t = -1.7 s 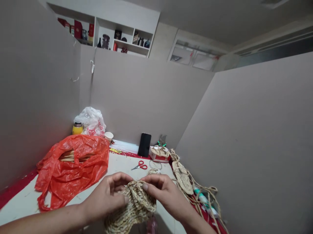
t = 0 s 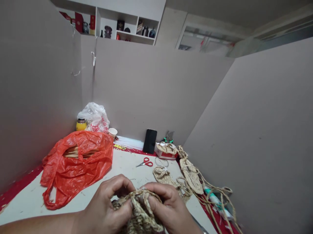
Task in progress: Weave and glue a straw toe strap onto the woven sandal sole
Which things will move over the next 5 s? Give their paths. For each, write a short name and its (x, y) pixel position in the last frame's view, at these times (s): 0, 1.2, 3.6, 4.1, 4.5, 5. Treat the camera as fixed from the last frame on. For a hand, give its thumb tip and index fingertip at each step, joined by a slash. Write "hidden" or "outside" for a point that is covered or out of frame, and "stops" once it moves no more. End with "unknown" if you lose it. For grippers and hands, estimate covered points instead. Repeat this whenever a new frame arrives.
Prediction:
woven straw sandal with toe strap: (140, 213) (131, 218) (125, 196) (129, 199) stops
left hand: (133, 200)/(133, 200) (140, 202)/(131, 200) (128, 180)/(124, 184) (132, 192)/(131, 188) stops
right hand: (142, 197)/(138, 204) (144, 205)/(135, 205) unknown

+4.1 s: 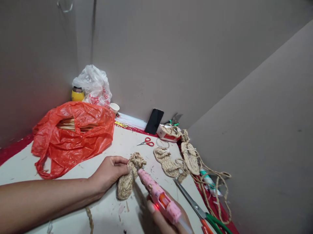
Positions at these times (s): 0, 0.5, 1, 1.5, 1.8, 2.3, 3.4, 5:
woven straw sandal with toe strap: (129, 177) (129, 178) (129, 178) (129, 178) (129, 178) (129, 178) (130, 178) (129, 165)
left hand: (134, 170)/(131, 166) (132, 171)/(128, 166) (133, 172)/(129, 166) (133, 172)/(129, 166) (132, 172)/(129, 166) (132, 171)/(129, 166) (131, 171)/(129, 167) (130, 154)/(127, 151)

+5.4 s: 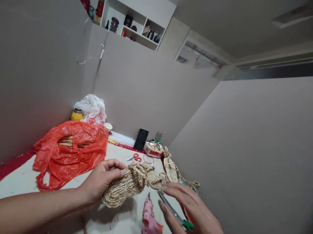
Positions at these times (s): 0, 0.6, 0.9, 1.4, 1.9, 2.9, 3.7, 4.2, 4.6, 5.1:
woven straw sandal with toe strap: (127, 185) (123, 199) (123, 201) (122, 207) (127, 191) (177, 180) (187, 181) (190, 187) (193, 187) (155, 185)
left hand: (128, 173)/(126, 171) (129, 186)/(128, 183) (130, 189)/(128, 185) (128, 192)/(128, 189) (127, 182)/(125, 179) (148, 169)/(143, 154) (174, 180)/(188, 185) (166, 181)/(175, 177) (169, 177)/(181, 177) (157, 183)/(151, 179)
right hand: (163, 200)/(160, 191) (142, 187)/(139, 184) (140, 187)/(136, 186) (138, 190)/(133, 188) (150, 192)/(151, 176) (183, 186)/(174, 182) (175, 184)/(167, 181) unknown

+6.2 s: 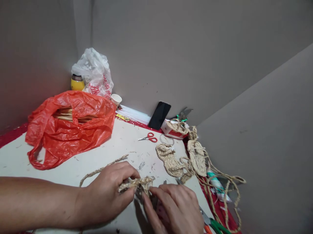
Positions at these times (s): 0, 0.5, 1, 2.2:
left hand: (132, 186)/(138, 187) (134, 188)/(141, 189) (134, 186)/(141, 187) (137, 191)/(142, 193)

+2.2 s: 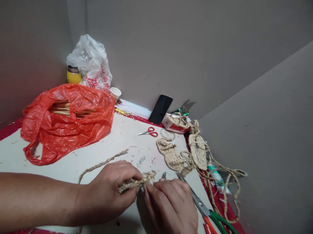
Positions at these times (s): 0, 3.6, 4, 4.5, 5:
woven straw sandal with toe strap: (137, 183) (153, 200) (150, 203) (150, 199) (141, 206)
left hand: (137, 185)/(142, 188) (141, 187)/(147, 183) (147, 197)/(152, 194) (146, 205)/(154, 202) (147, 203)/(144, 197)

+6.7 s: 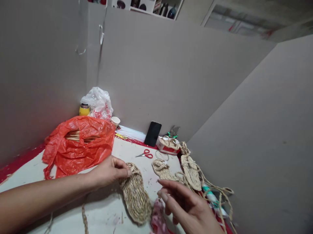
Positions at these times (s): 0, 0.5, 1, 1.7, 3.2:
woven straw sandal with toe strap: (135, 194) (126, 206) (120, 221) (120, 223) (127, 199)
left hand: (134, 175)/(130, 179) (129, 179)/(124, 186) (128, 187)/(123, 191) (126, 188)/(122, 190) (126, 175)/(120, 179)
right hand: (158, 193)/(155, 185) (132, 185)/(129, 180) (131, 198)/(126, 201) (129, 195)/(126, 200) (142, 216)/outside

